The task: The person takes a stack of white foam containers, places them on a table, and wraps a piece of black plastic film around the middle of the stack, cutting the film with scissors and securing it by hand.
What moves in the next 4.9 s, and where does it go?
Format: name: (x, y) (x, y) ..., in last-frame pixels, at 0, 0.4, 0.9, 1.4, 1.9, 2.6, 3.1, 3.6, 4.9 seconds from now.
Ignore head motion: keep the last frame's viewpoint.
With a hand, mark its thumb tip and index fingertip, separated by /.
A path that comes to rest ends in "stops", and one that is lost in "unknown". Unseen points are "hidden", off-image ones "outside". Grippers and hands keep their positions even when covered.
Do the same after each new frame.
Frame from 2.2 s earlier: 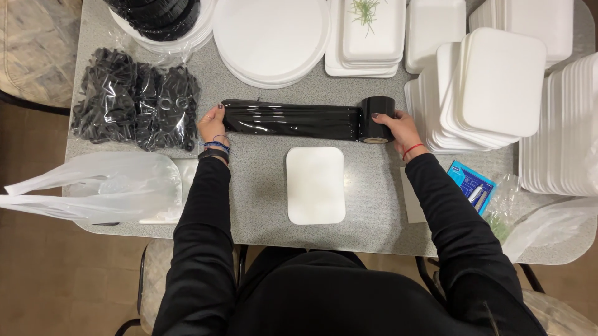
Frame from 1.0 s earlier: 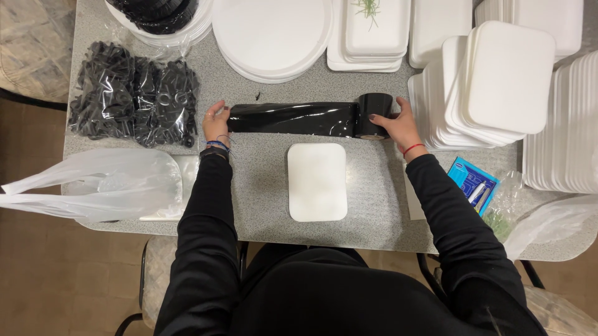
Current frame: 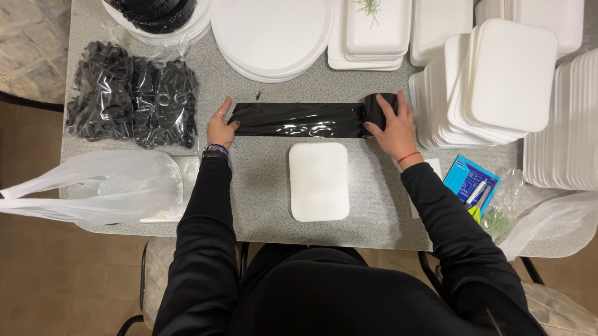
stack of white foam trays: (319, 182) (319, 182) (319, 182) (319, 182) (316, 183) (316, 188) (301, 138) (314, 116) (313, 118)
left hand: (238, 125)/(229, 97) (240, 126)/(228, 100) (249, 128)/(245, 101) (279, 141)/(269, 117) (311, 175)/(304, 142) (305, 184)/(289, 157) (271, 138)/(267, 132) (290, 121)/(282, 118) (292, 126)/(268, 103)
right hand: (367, 127)/(378, 96) (386, 119)/(408, 95) (375, 127)/(401, 97) (372, 129)/(397, 97) (368, 128)/(392, 97) stops

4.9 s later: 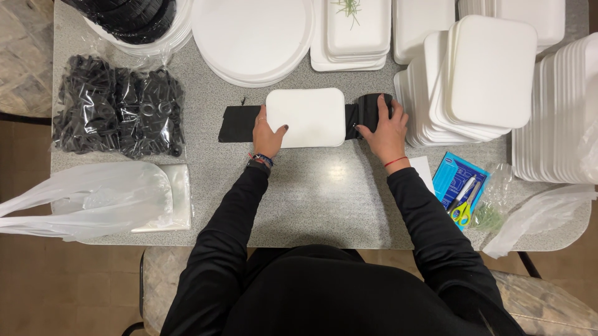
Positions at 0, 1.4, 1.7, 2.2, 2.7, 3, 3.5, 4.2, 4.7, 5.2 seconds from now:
left hand: (285, 127)/(261, 105) (338, 117)/(333, 78) (338, 108)/(333, 76) (336, 101)/(330, 77) (338, 95)/(327, 70) (282, 106)/(265, 89) (268, 121)/(262, 112) (273, 123)/(267, 114) (231, 123)/(217, 119) (223, 121)/(221, 122)
right hand: (358, 129)/(382, 96) (359, 125)/(367, 97) (343, 142)/(360, 108) (339, 151)/(361, 105) (338, 143)/(361, 105) (352, 142)/(358, 113) (355, 131)/(351, 126) (354, 134)/(350, 127) (359, 138)/(353, 124) (361, 143)/(353, 122)

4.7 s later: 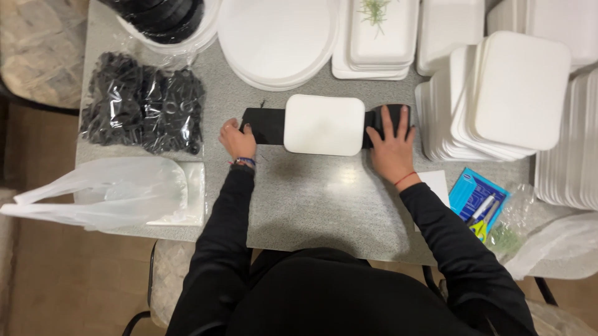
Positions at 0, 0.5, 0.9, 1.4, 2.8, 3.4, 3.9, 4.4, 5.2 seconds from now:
left hand: (248, 125)/(234, 121) (240, 122)/(238, 123) (251, 116)/(242, 116) (251, 110)/(247, 111) (307, 118)/(305, 118) (303, 117)/(301, 117) (307, 118)/(305, 118) (308, 120)/(310, 118) (302, 126)/(275, 106)
right hand: (374, 147)/(369, 132) (376, 152)/(370, 131) (376, 152)/(370, 131) (375, 151)/(368, 130) (372, 154)/(365, 131) (367, 148)/(360, 130) (364, 148)/(360, 132) (363, 148)/(360, 131) (374, 139)/(407, 107)

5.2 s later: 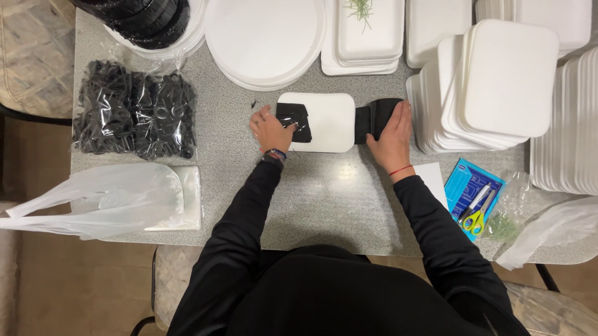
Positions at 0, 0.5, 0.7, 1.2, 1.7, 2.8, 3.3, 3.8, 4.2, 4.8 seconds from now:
stack of white foam trays: (316, 122) (314, 124) (315, 124) (318, 122) (323, 109) (349, 99) stops
left hand: (296, 127)/(269, 108) (294, 127)/(272, 122) (294, 126)/(268, 116) (302, 124)/(297, 118) (311, 108)/(285, 85) (347, 98)/(336, 61) (351, 101)/(341, 61) (352, 100)/(344, 64) (354, 98)/(345, 65) (349, 97)/(344, 53)
right hand: (368, 136)/(399, 102) (369, 132)/(415, 105) (369, 132)/(417, 106) (371, 131)/(412, 109) (358, 132)/(402, 116) (375, 131)/(417, 113) (376, 129)/(411, 117) (378, 124)/(384, 125) (387, 117)/(381, 115) (410, 120)/(392, 104)

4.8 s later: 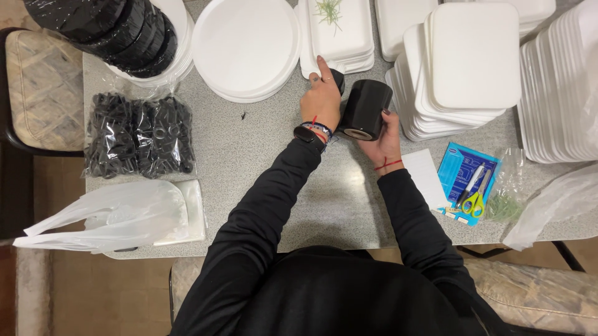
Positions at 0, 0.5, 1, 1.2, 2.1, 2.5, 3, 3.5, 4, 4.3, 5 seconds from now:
stack of white foam trays: (327, 99) (326, 99) (325, 99) (326, 100) (325, 97) (321, 110) (318, 141) (301, 170) (270, 173) (264, 171) (273, 174)
roll of black plastic film: (365, 109) (371, 107) (376, 108) (378, 109) (363, 91) (363, 94) (358, 121) (355, 145) (349, 156) stops
left hand: (326, 97)/(314, 56) (324, 95)/(313, 57) (324, 95)/(311, 56) (323, 92)/(310, 57) (325, 95)/(311, 54) (337, 110)/(309, 64) (309, 142)/(300, 93) (296, 165)/(316, 133) (294, 163)/(303, 147) (292, 163)/(294, 150) (301, 158)/(279, 148)
right hand: (384, 110)/(366, 98) (396, 107)/(367, 94) (402, 107)/(378, 92) (410, 103)/(377, 90) (390, 82)/(357, 72) (391, 85)/(358, 74) (382, 103)/(351, 99) (379, 125)/(348, 123) (370, 140)/(345, 139) (369, 142)/(348, 140) (371, 143)/(350, 144)

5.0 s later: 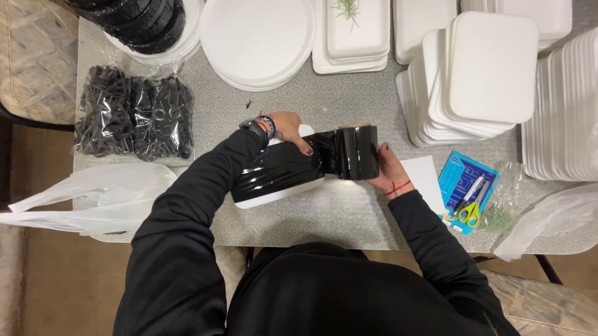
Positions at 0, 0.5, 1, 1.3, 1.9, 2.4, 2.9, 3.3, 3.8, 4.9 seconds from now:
stack of white foam trays: (278, 169) (295, 173) (320, 169) (323, 168) (323, 167) (320, 162) (316, 149) (308, 133) (306, 122) (326, 139)
roll of black plastic film: (357, 152) (353, 139) (326, 154) (322, 158) (324, 160) (323, 161) (337, 184) (340, 186) (349, 188) (359, 194)
left hand: (307, 155)/(285, 143) (315, 144)/(301, 141) (305, 134)/(312, 138) (303, 138)/(309, 140) (302, 141)/(303, 129) (300, 145)/(299, 126) (295, 136)/(290, 114) (288, 121)/(278, 97) (279, 112)/(268, 87) (286, 129)/(288, 113)
right hand: (381, 147)/(359, 146) (364, 140)/(351, 126) (331, 166)/(321, 132) (327, 175)/(315, 140) (332, 180)/(353, 146) (339, 177)/(340, 165) (356, 178)/(352, 172) (362, 193)/(352, 176) (367, 179)/(362, 179) (370, 176)/(372, 156)

